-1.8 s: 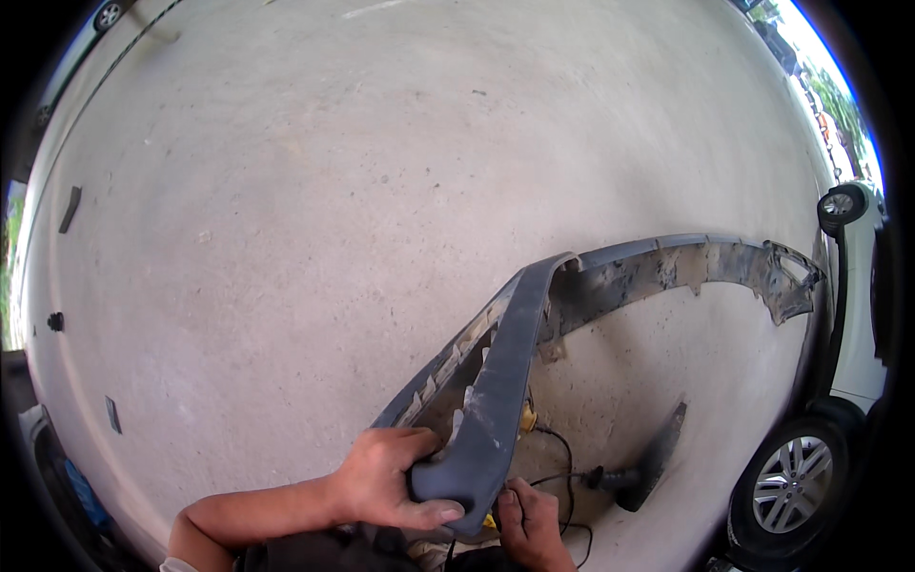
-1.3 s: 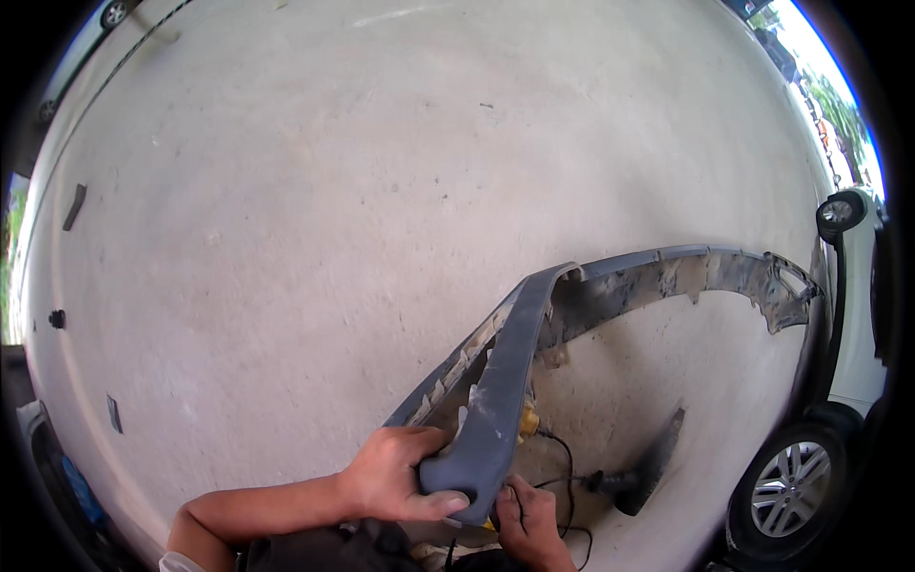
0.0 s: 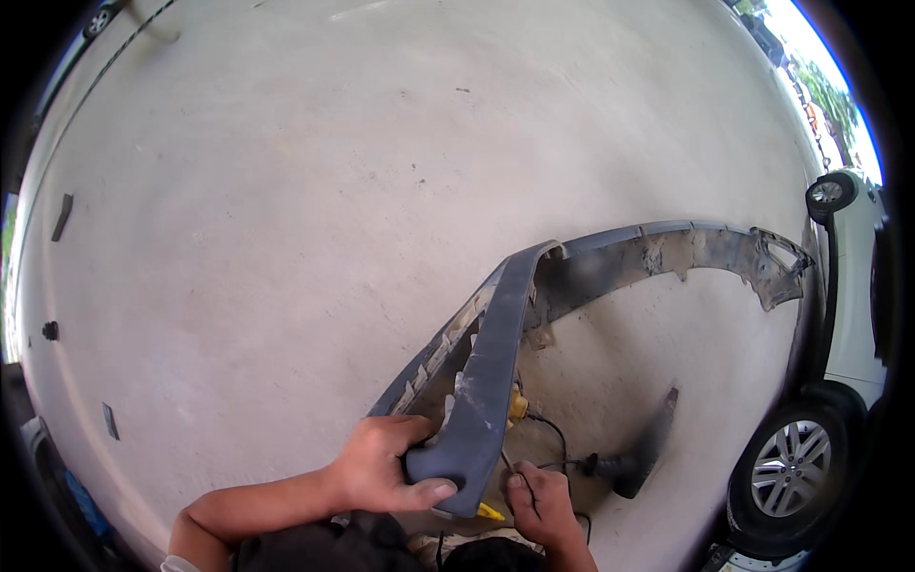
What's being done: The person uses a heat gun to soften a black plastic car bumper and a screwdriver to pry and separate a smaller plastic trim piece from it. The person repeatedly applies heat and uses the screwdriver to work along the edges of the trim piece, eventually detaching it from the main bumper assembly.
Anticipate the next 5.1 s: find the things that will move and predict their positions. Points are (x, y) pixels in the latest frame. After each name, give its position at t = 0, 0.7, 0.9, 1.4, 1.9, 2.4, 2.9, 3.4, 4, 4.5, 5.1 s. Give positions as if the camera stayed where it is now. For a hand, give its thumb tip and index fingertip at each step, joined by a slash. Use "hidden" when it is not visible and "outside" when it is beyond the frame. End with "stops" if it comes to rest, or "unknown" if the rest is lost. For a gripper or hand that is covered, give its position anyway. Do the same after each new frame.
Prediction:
black plastic car bumper: (549, 289) (543, 291) (548, 292) (543, 292) (556, 306) (517, 308) (489, 292) (483, 296) (486, 297) (500, 305) (494, 304)
long screwdriver with black and yellow handle: (513, 473) (513, 477) (519, 475) (520, 468) (515, 450) (500, 453) (511, 439) (502, 421) (502, 418) (496, 429) (496, 427)
left hand: (451, 495)/(423, 448) (457, 504)/(429, 458) (462, 507)/(434, 455) (460, 500)/(427, 459) (442, 414)/(398, 339) (327, 342)/(403, 373) (259, 330)/(328, 423) (334, 383)/(310, 434) (351, 411)/(342, 450) (396, 417)/(354, 435) (379, 403)/(345, 441)
right hand: (506, 480)/(508, 483) (504, 482)/(503, 486) (513, 480)/(511, 486) (508, 478)/(509, 477) (528, 497)/(533, 455) (515, 495)/(513, 456) (524, 483)/(529, 445) (517, 459)/(509, 421) (517, 456)/(507, 419) (510, 466)/(505, 425) (510, 466)/(505, 424)

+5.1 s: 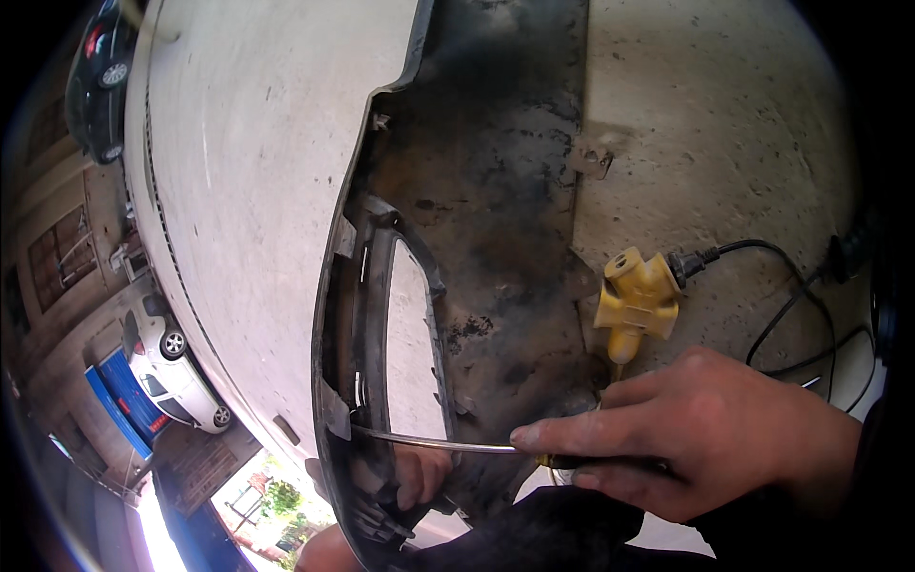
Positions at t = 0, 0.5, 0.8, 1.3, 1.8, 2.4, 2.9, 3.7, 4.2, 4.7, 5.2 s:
black plastic car bumper: (480, 189) (478, 189) (475, 193) (471, 190) (471, 189) (467, 193) (473, 189) (480, 191) (494, 184) (447, 150) (328, 272)
long screwdriver with black and yellow handle: (508, 449) (507, 448) (503, 451) (540, 449) (509, 467) (491, 463) (516, 476) (512, 454) (537, 454) (802, 277) (731, 358)
left hand: (372, 473)/(397, 503) (380, 477)/(408, 507) (399, 482)/(414, 510) (357, 485)/(388, 504) (286, 468)/(404, 495) (391, 473)/(408, 502) (289, 468)/(403, 502) (380, 485)/(409, 504) (332, 490)/(439, 508) (504, 527)/(546, 482) (423, 506)/(460, 412)
right hand: (592, 485)/(516, 440) (594, 482)/(517, 438) (594, 481)/(516, 441) (616, 485)/(553, 444) (585, 497)/(526, 460) (579, 492)/(513, 453) (601, 501)/(539, 462) (593, 485)/(535, 448) (620, 485)/(577, 434) (752, 381)/(774, 365) (666, 433)/(709, 401)

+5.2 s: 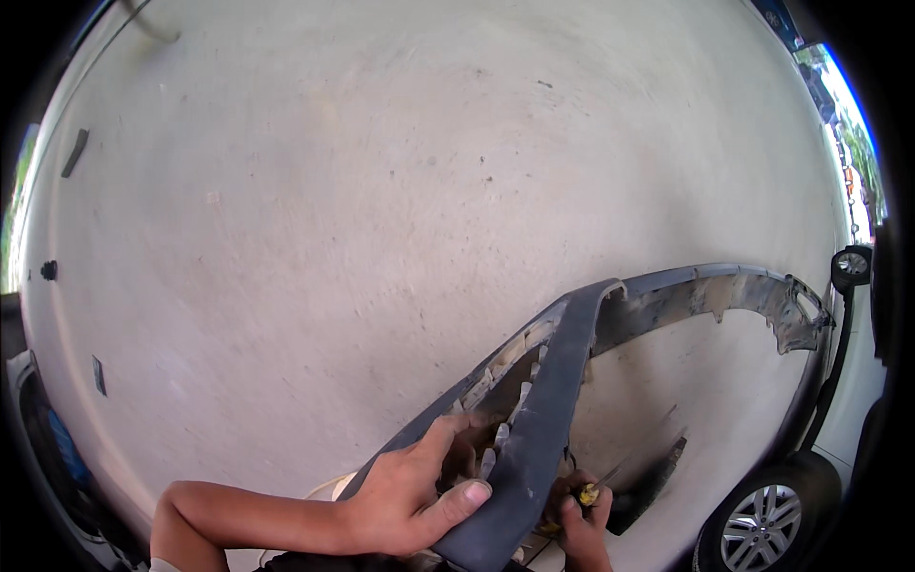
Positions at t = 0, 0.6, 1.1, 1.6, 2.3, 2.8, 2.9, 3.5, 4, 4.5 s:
black plastic car bumper: (593, 326) (604, 340) (563, 344) (563, 341) (620, 373) (626, 409) (657, 415) (676, 431) stops
long screwdriver with black and yellow handle: (603, 480) (640, 488) (644, 467) (653, 465) (642, 428) (676, 433) (708, 450) (620, 528) (592, 535) (566, 547)
left hand: (485, 488)/(481, 426) (481, 516)/(500, 452) (466, 477)/(481, 465) (480, 462)/(508, 440) (421, 536)/(448, 433) (445, 544)/(435, 494) outside/(444, 548) unknown
right hand: (563, 497)/(560, 499) (575, 512)/(569, 497) (589, 479)/(605, 467) (596, 483)/(614, 466) (601, 433)/(582, 442) (647, 489)/(643, 466) (680, 517)/(687, 484) (635, 543)/(636, 519) (613, 549)/(611, 528) (580, 565)/(598, 548)

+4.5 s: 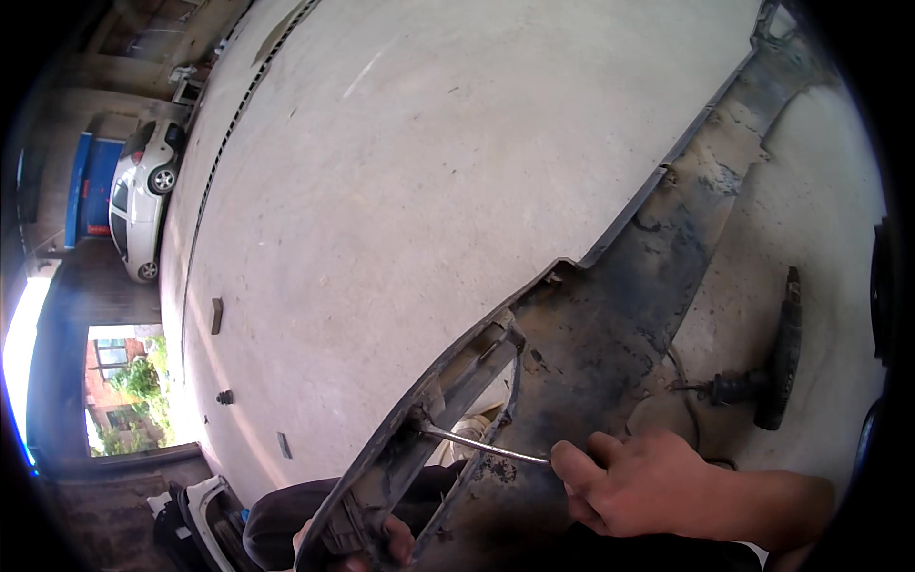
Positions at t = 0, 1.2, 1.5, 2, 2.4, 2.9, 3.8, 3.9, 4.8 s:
long screwdriver with black and yellow handle: (538, 460) (535, 465) (529, 473) (522, 475) (554, 451) (510, 470) (519, 446) (511, 452) (514, 459)
left hand: (356, 558)/(394, 543) outside/(387, 546) outside/(389, 544) outside/(393, 552) outside/(381, 552) stops
right hand: (579, 490)/(576, 464) (538, 482)/(568, 472) (532, 492)/(559, 482) (522, 496)/(550, 483) (563, 469)/(574, 460) (522, 478)/(560, 487) (535, 452)/(609, 475) (525, 458)/(604, 475) (536, 469)/(614, 480)

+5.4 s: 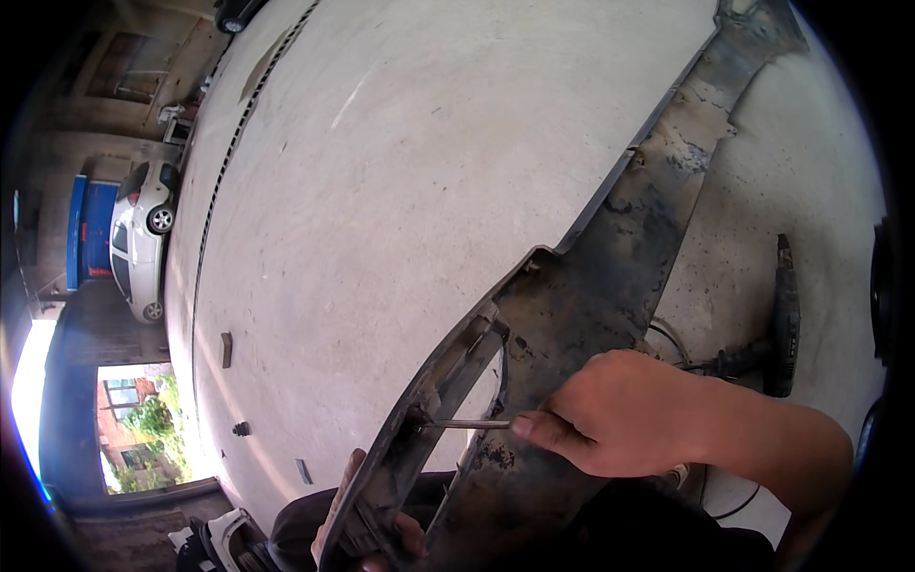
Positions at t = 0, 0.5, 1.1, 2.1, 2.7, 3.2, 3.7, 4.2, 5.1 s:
long screwdriver with black and yellow handle: (508, 425) (510, 435) (522, 416) (520, 427) (525, 437) (512, 434) (523, 421) (506, 428) (530, 421)
right hand: (520, 427)/(593, 443) (522, 442)/(592, 460) (534, 424)/(598, 440) (531, 436)/(598, 451) (522, 452)/(585, 455) (526, 446)/(593, 452) (538, 429)/(605, 435) (519, 431)/(587, 454) (530, 426)/(559, 450)

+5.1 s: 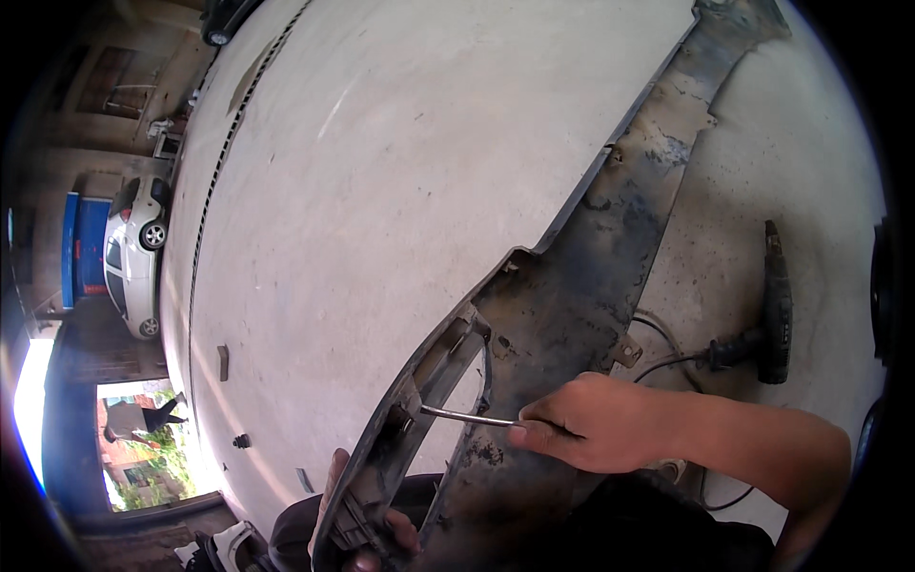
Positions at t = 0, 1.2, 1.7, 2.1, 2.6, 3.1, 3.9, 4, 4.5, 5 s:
long screwdriver with black and yellow handle: (509, 423) (498, 427) (496, 427) (484, 433) (471, 436) (466, 434) (467, 435) (467, 436) (474, 432) (466, 429)
left hand: (364, 554)/(396, 524) (380, 558)/(399, 526) (370, 555)/(397, 522) (377, 558)/(397, 523) (373, 550)/(394, 514) (371, 550)/(397, 513) (378, 556)/(398, 521) (380, 555)/(397, 518) (369, 557)/(397, 524) (368, 550)/(376, 497)
right hand: (506, 428)/(541, 451) (505, 433)/(565, 448) (498, 440)/(538, 435) (496, 443)/(549, 445) (491, 444)/(555, 448) (481, 432)/(556, 460) (488, 436)/(562, 454) (494, 438)/(564, 457) (499, 441)/(566, 447) (485, 435)/(558, 442)

